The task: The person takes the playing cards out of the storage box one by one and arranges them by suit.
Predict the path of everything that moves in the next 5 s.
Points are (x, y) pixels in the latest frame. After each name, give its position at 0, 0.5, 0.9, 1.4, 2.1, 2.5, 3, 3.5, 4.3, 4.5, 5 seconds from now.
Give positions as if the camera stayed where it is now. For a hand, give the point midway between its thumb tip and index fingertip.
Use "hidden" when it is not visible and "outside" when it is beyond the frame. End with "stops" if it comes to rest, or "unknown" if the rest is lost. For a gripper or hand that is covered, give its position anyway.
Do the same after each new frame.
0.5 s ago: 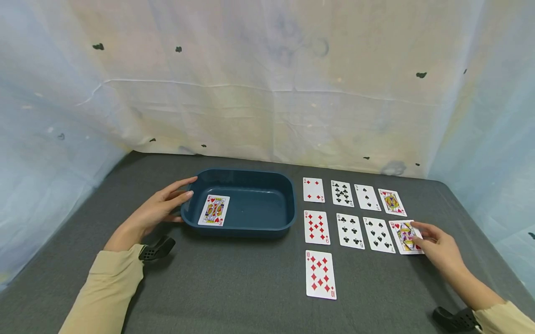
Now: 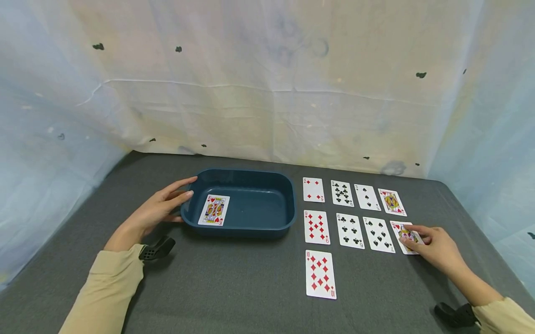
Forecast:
king of hearts playing card: (214, 211) (214, 211) (214, 211) (214, 211) (214, 211) (214, 211) (214, 211) (214, 211) (209, 208) (213, 201) (235, 194)
right hand: (402, 236) (385, 216) (349, 197) (296, 180) (242, 179) (221, 186) (215, 197) (214, 210) (207, 202) (212, 194) (235, 188)

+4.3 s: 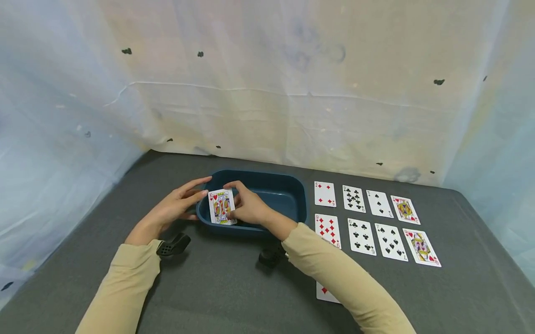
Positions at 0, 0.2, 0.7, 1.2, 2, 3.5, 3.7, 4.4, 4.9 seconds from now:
king of hearts playing card: (222, 207) (226, 200) (248, 194) (278, 195) (313, 211) (407, 265) (415, 272) (443, 295) (444, 297)
right hand: (221, 201) (226, 194) (249, 188) (280, 190) (315, 206) (407, 257) (414, 263) (435, 281) (438, 284)

